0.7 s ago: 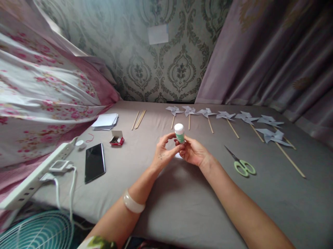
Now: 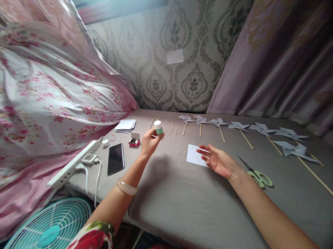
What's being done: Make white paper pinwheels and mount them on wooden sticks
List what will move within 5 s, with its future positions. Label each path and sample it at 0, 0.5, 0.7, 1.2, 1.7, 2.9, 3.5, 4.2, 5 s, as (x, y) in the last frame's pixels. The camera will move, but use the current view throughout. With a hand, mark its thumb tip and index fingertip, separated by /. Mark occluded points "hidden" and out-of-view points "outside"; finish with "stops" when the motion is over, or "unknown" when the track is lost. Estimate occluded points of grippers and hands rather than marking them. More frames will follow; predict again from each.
green and white glue stick: (159, 129) (148, 134) (148, 135) stops
white paper square: (197, 155) (197, 155) (197, 155) (197, 155) (204, 154) (208, 153) (203, 151) (201, 148) (201, 146)
left hand: (164, 134)/(163, 133) (152, 137)/(150, 137) (152, 138)/(151, 138) (153, 139)/(151, 137) (155, 147)/(151, 148) (198, 166)/(197, 161) (199, 161)/(197, 163) (199, 162)/(199, 164) (201, 164)/(203, 162)
right hand: (206, 145)/(200, 147) (221, 154)/(218, 154) (219, 155)/(215, 156) (215, 157)/(212, 159) (208, 165)/(206, 160) (215, 161)/(210, 161) (206, 164)/(205, 164) (206, 159)/(205, 161) (206, 159)/(206, 162)

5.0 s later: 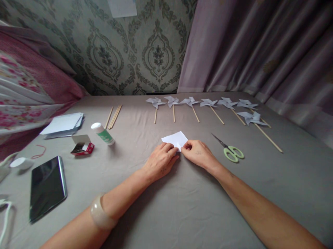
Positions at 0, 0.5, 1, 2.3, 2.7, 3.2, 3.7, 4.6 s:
left hand: (178, 157)/(180, 153) (178, 157)/(179, 153) (178, 158)/(178, 153) (179, 157)/(178, 155) (179, 158)/(179, 153) (182, 161)/(178, 159) (178, 158)/(177, 158) (175, 150)/(177, 150)
right hand: (183, 148)/(183, 151) (183, 148)/(183, 150) (186, 146)/(180, 146) (181, 146)/(178, 147) (189, 141)/(181, 141) (199, 141)/(193, 139) (183, 153)/(182, 152) (182, 146)/(183, 150)

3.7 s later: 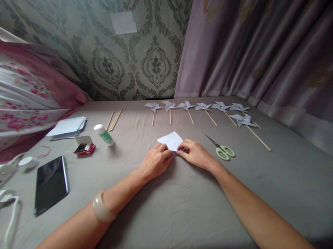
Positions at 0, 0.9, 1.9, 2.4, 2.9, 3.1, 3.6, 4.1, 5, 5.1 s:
left hand: (173, 157)/(172, 157) (171, 149)/(173, 150) (169, 146)/(172, 147) (166, 144)/(174, 144) (165, 142)/(169, 141) (165, 141)/(167, 143) (175, 156)/(173, 155) (168, 154)/(166, 153) (160, 146)/(163, 145) (160, 145)/(164, 145)
right hand: (178, 152)/(177, 152) (178, 146)/(178, 150) (178, 147)/(178, 150) (178, 147)/(177, 149) (179, 148)/(179, 150) (180, 149)/(179, 153) (191, 143)/(190, 149) (186, 151)/(186, 156) (183, 149)/(179, 145) (182, 149)/(179, 146)

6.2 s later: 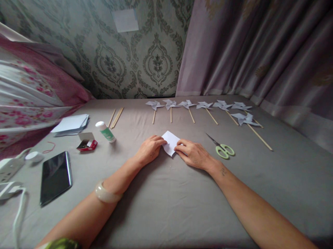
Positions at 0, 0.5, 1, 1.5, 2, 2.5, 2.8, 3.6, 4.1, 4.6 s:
right hand: (178, 151)/(174, 152) (177, 149)/(174, 150) (177, 147)/(175, 149) (175, 146)/(176, 149) (175, 144)/(176, 148) (180, 154)/(174, 152) (176, 149)/(175, 151) (174, 144)/(172, 145) stops

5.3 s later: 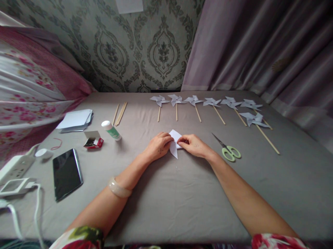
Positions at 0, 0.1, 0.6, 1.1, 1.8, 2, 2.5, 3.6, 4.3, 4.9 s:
left hand: (170, 142)/(175, 142) (170, 143)/(175, 143) (169, 143)/(176, 144) (170, 145)/(175, 145) (172, 147)/(173, 150) (173, 147)/(173, 150) (170, 143)/(176, 143) (166, 143)/(175, 143) (168, 147)/(175, 145) (173, 148)/(176, 147)
right hand: (179, 143)/(175, 144) (179, 143)/(175, 144) (178, 143)/(175, 145) (179, 143)/(176, 144) (193, 144)/(190, 145) (193, 145)/(189, 145) (196, 144)/(193, 144) (183, 150)/(181, 149) (181, 144)/(179, 146) (180, 144)/(179, 147)

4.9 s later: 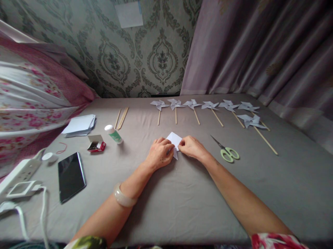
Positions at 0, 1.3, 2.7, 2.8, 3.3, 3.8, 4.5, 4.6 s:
left hand: (172, 150)/(176, 149) (175, 152)/(177, 151) (176, 150)/(175, 152) (171, 144)/(172, 147) (162, 136)/(165, 141) (163, 137)/(165, 141) (168, 141)/(168, 145) (176, 148)/(175, 152)
right hand: (180, 146)/(179, 149) (181, 148)/(175, 146) (180, 146)/(175, 148) (180, 146)/(175, 149) (181, 145)/(174, 146) (182, 144)/(174, 144) (184, 137)/(182, 136) (185, 134)/(182, 132)

